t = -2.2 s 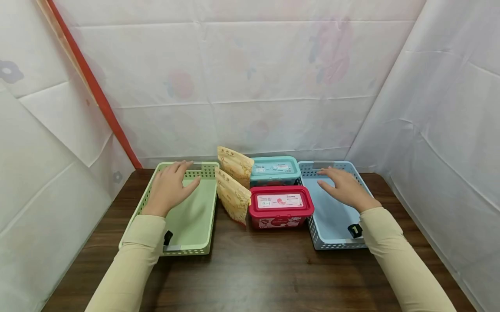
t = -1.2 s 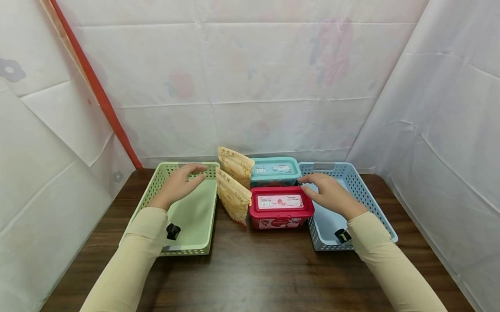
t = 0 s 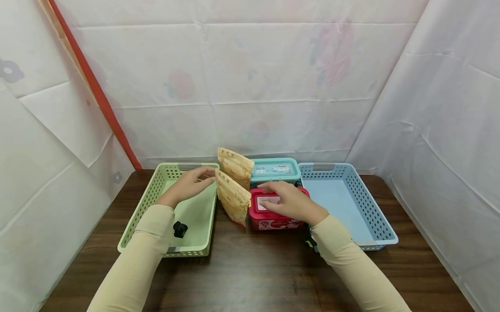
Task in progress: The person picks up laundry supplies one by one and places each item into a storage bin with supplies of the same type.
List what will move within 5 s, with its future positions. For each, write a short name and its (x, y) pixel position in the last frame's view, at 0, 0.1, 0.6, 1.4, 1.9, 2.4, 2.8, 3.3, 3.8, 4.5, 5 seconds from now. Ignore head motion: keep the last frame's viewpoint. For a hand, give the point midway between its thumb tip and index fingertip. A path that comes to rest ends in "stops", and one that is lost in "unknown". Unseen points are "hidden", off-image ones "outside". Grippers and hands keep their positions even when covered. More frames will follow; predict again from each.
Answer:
yellow laundry soap pouch: (233, 198) (233, 198) (233, 198) (233, 198) (233, 198) (232, 196) (232, 190) (232, 185) (232, 182) (232, 179) (230, 177)
left hand: (209, 174) (209, 175) (210, 176) (210, 179) (211, 179) (211, 176) (210, 171) (209, 164) (206, 161) (205, 155) (200, 156)
right hand: (252, 196) (249, 198) (240, 206) (240, 207) (240, 208) (239, 206) (239, 198) (238, 192) (241, 188) (241, 184) (245, 174)

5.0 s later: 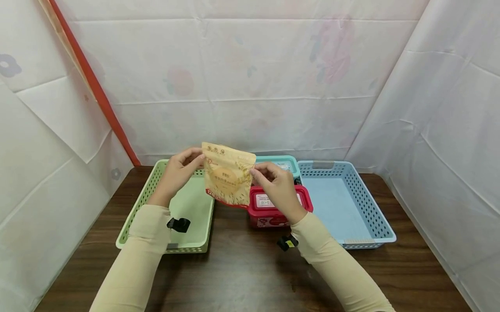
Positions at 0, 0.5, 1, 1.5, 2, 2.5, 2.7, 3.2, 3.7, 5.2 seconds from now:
yellow laundry soap pouch: (229, 175) (227, 173) (226, 173) (223, 174) (219, 171) (207, 168) (201, 166) (188, 162) (183, 162) (182, 171)
left hand: (199, 154) (194, 155) (193, 158) (188, 160) (184, 158) (171, 155) (165, 153) (152, 149) (148, 150) (149, 161)
right hand: (244, 172) (245, 167) (247, 163) (244, 162) (239, 162) (228, 160) (220, 157) (207, 153) (199, 153) (195, 164)

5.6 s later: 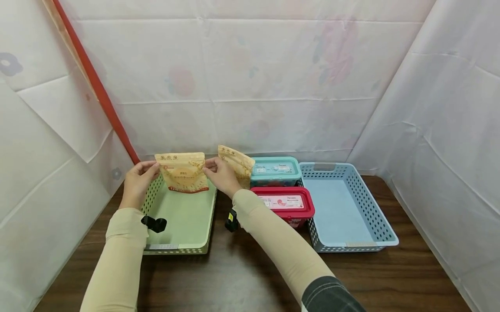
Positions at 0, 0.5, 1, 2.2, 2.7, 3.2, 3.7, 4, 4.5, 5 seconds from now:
left hand: (150, 163) (150, 164) (150, 162) (159, 156) (171, 156) (185, 161) (200, 167) (205, 166) (206, 162) (206, 158)
right hand: (196, 166) (197, 166) (197, 167) (198, 169) (207, 173) (219, 174) (238, 173) (245, 173) (248, 172) (250, 172)

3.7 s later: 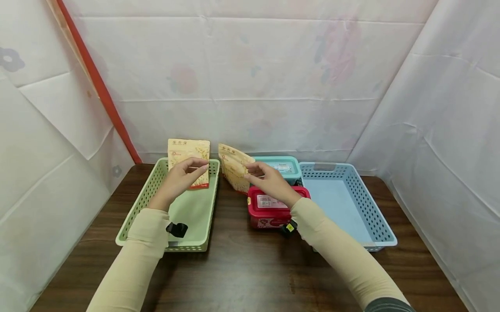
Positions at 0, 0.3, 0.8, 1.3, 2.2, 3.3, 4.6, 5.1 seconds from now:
left hand: (201, 165) (206, 165) (206, 161) (207, 156) (212, 151) (213, 151) (213, 148) (213, 142)
right hand: (238, 172) (245, 172) (248, 171) (250, 171) (247, 171) (244, 173) (243, 172) (246, 164)

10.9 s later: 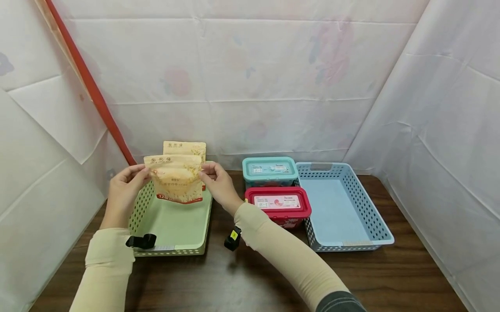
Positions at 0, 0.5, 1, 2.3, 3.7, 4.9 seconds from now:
left hand: (140, 168) (139, 172) (140, 179) (140, 177) (140, 180) (177, 185)
right hand: (192, 170) (190, 174) (188, 178) (191, 176) (204, 174) (237, 182)

